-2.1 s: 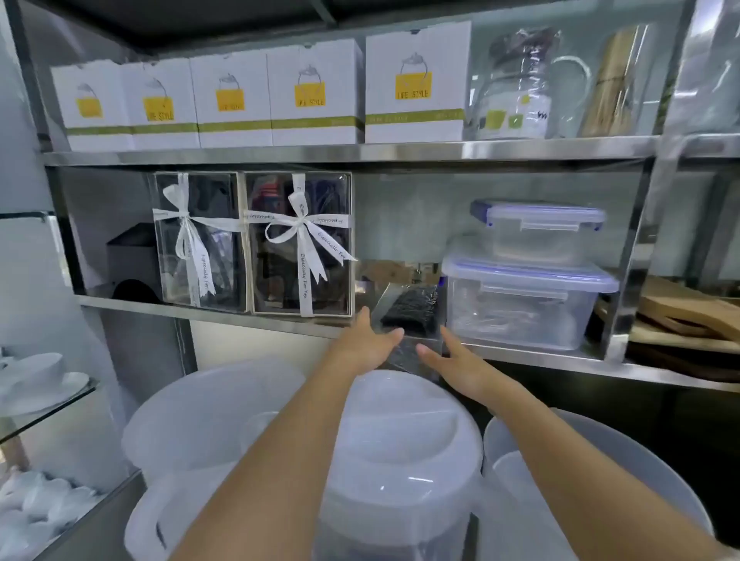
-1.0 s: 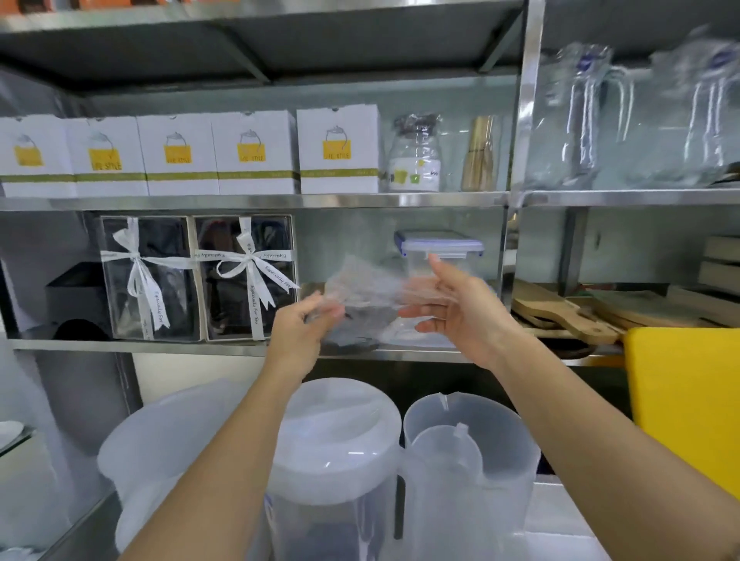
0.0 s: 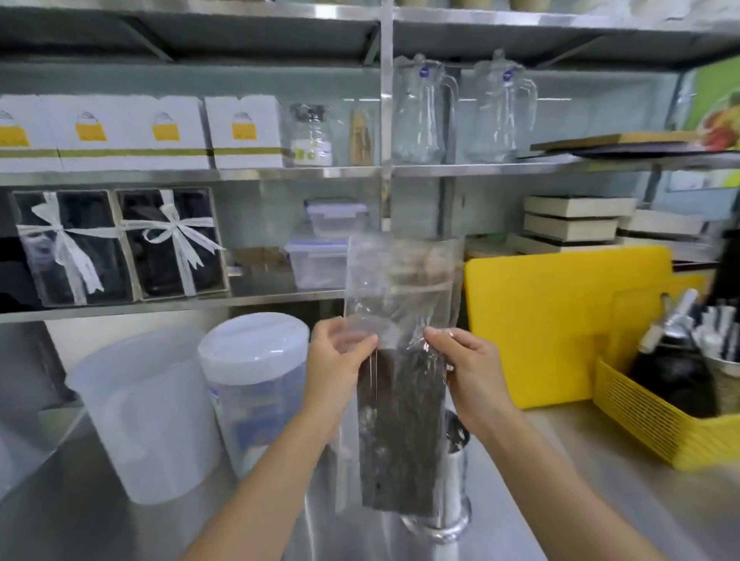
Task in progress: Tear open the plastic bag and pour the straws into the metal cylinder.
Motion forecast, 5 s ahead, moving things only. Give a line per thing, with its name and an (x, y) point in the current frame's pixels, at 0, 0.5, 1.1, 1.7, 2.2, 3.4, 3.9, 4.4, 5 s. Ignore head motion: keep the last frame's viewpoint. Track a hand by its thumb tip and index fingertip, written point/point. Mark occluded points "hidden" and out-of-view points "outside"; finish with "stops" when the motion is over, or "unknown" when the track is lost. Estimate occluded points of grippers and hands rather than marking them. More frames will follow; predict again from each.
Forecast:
clear plastic bag: (401, 359) (475, 415) (497, 468) (495, 431) (491, 377) (502, 394) (531, 363) (512, 341) (534, 328)
bunch of black straws: (400, 428) (519, 501) (550, 528) (523, 486) (502, 453) (522, 467) (532, 432) stops
left hand: (376, 335)/(355, 324) (505, 407)/(478, 384) (453, 369)/(466, 381) (432, 331)/(451, 335) (443, 293)/(441, 306) (514, 338)/(483, 329) (412, 339)/(329, 298) (421, 320)/(418, 322) (439, 293)/(439, 297)
right hand: (421, 330)/(417, 344) (466, 373)/(485, 391) (533, 385)/(545, 397) (540, 374)/(525, 399) (541, 334)/(532, 339) (544, 392)/(547, 392) (592, 368)/(589, 368) (603, 364)/(605, 365) (600, 384)/(597, 382)

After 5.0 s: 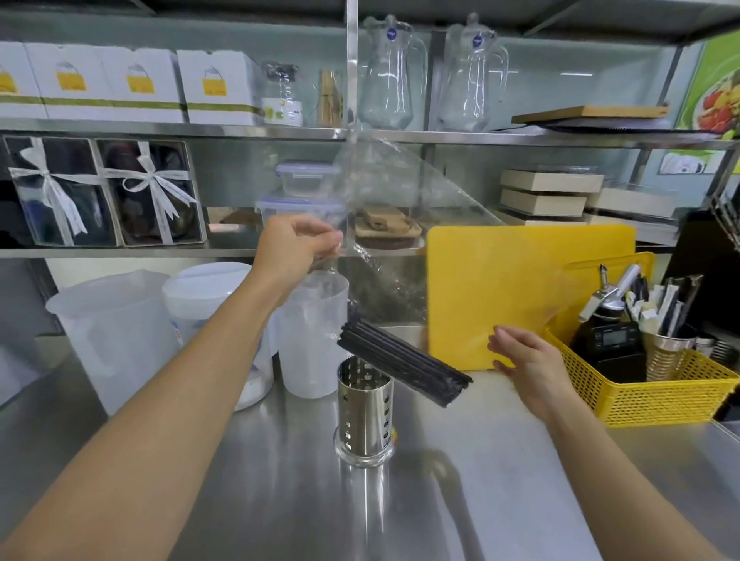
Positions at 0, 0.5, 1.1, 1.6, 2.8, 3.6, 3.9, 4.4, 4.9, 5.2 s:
clear plastic bag: (422, 272) (428, 291) (427, 303) (468, 294) (464, 297) (425, 270) (387, 266) (358, 272) (370, 275) (371, 277)
bunch of black straws: (405, 361) (421, 370) (439, 364) (475, 361) (481, 356) (468, 324) (428, 326) (386, 349) (378, 359) (373, 364)
left hand: (341, 236)/(340, 239) (335, 256)/(332, 254) (322, 273)/(325, 273) (355, 251)/(314, 191) (381, 251)/(385, 258) (342, 273)/(346, 276) (307, 293)/(312, 291) (293, 310)/(299, 308) (295, 309)/(300, 308) (290, 311)/(295, 312)
right hand: (494, 332)/(493, 330) (514, 332)/(506, 332) (501, 339)/(499, 334) (537, 330)/(534, 324) (535, 303)/(533, 302) (496, 249)/(499, 247) (443, 231)/(447, 229) (416, 224)/(422, 224) (462, 238)/(463, 232) (476, 248)/(470, 244)

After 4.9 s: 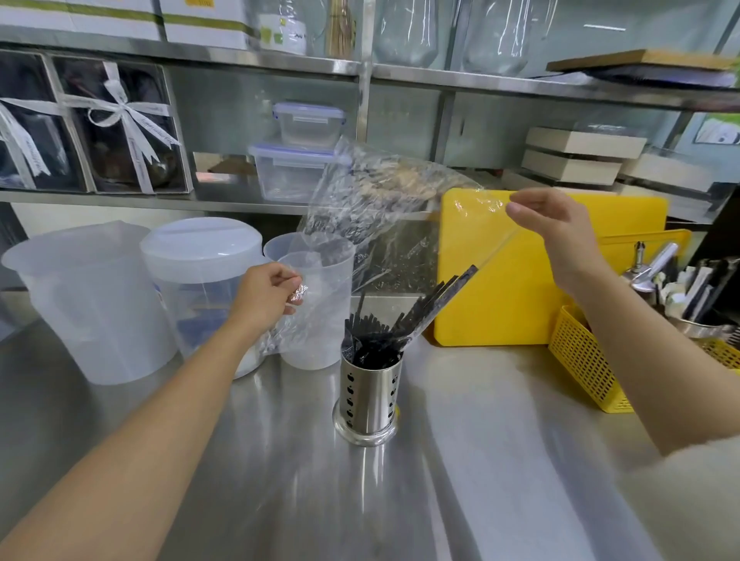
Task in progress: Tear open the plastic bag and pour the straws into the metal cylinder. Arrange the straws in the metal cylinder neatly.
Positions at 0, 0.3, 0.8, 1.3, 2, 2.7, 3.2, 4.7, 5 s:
clear plastic bag: (387, 243) (388, 245) (376, 214) (396, 194) (596, 265) (526, 507) (546, 503) (513, 456) (513, 456)
bunch of black straws: (387, 335) (381, 341) (372, 348) (372, 348) (372, 348) (372, 348) (372, 348) (376, 349) (383, 345)
left hand: (296, 278)/(302, 276) (291, 279)/(297, 281) (268, 258)/(276, 258) (275, 228)/(284, 230) (449, 272)/(460, 274) (463, 483)/(451, 483) (460, 510)/(440, 522) (371, 359)/(363, 347) (384, 355)/(372, 343)
right hand: (505, 203)/(504, 195) (519, 216)/(510, 212) (511, 179)/(501, 182) (546, 158)/(541, 160) outside (608, 482)/(621, 461) (590, 462)/(602, 448) (380, 324)/(380, 327) (408, 327)/(404, 329)

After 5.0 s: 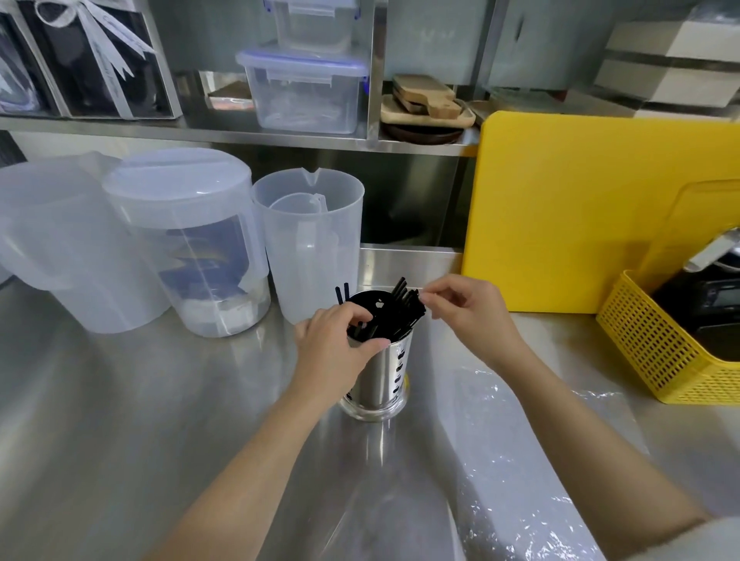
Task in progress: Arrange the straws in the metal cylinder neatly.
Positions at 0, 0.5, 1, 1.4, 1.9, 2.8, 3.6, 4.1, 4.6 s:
bunch of black straws: (387, 316) (397, 314) (395, 313) (380, 314) (373, 319) (371, 317) (380, 310) stops
black straw: hidden hidden hidden hidden hidden hidden (384, 198) (369, 253) hidden
left hand: (387, 329)/(374, 312) (418, 328)/(398, 294) (402, 313)/(400, 293) (379, 305)/(369, 283) (375, 298)/(362, 256) (356, 299)/(357, 296) (345, 186)/(366, 216) (377, 241)/(382, 250) (351, 273)/(345, 260)
right hand: (420, 295)/(415, 298) (420, 321)/(414, 313) (425, 314)/(424, 310) (391, 304)/(389, 294) (360, 288)/(360, 274) (362, 285)/(365, 287) (479, 170)/(482, 182) (381, 219)/(382, 201) (396, 245)/(402, 265)

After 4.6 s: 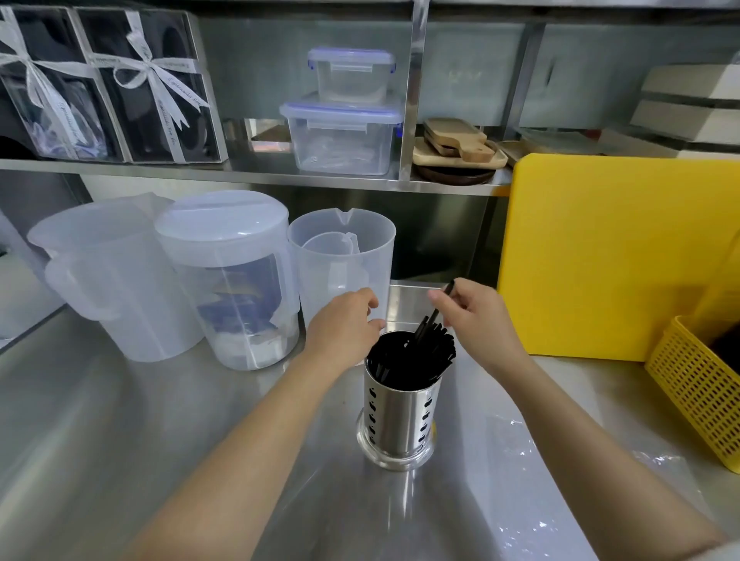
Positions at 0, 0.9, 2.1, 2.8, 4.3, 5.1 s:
black straw: (432, 318) (400, 288) hidden hidden hidden hidden
left hand: (382, 315)/(376, 300) (339, 215)/(339, 220) (417, 329)/(432, 332) (417, 335)/(453, 329) (416, 323)/(421, 303) (405, 335)/(411, 298)
right hand: (429, 289)/(435, 310) (426, 300)/(416, 244) (462, 319)/(459, 316) (436, 343)/(427, 344) (432, 326)/(430, 321) (402, 318)/(398, 303)

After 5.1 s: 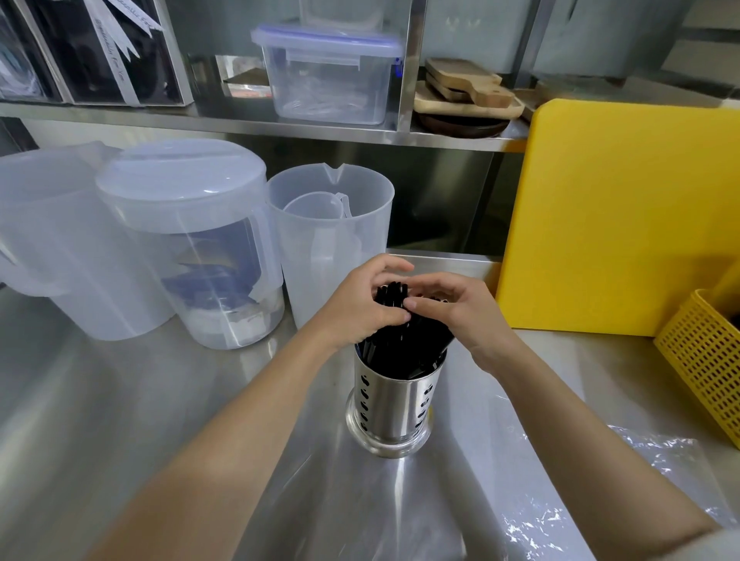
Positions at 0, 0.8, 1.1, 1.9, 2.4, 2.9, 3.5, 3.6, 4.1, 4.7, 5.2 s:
black straw: hidden hidden hidden hidden (372, 261) (401, 257) (416, 286) (417, 290) (408, 308) (336, 409) (395, 460)
black straw: hidden hidden hidden hidden (466, 252) (425, 185) (398, 255) (396, 261) (391, 285) (443, 427) (405, 454)
left hand: (406, 315)/(414, 271) (410, 301)/(403, 273) (401, 306)/(395, 283) (399, 281)/(403, 278) (367, 183)/(374, 182) (323, 237)/(330, 231) (334, 233)/(339, 209) (347, 237)/(352, 213) (366, 250)/(385, 240) (379, 304)/(407, 322) (459, 378)/(465, 391)
right hand: (404, 295)/(399, 278) (397, 291)/(393, 285) (399, 290)/(402, 290) (407, 277)/(411, 279) (513, 194)/(524, 195) (500, 252)/(489, 239) (497, 299)/(481, 285) (495, 304)/(481, 290) (484, 328)/(482, 327) (491, 246)/(500, 298) (428, 306)/(441, 328)

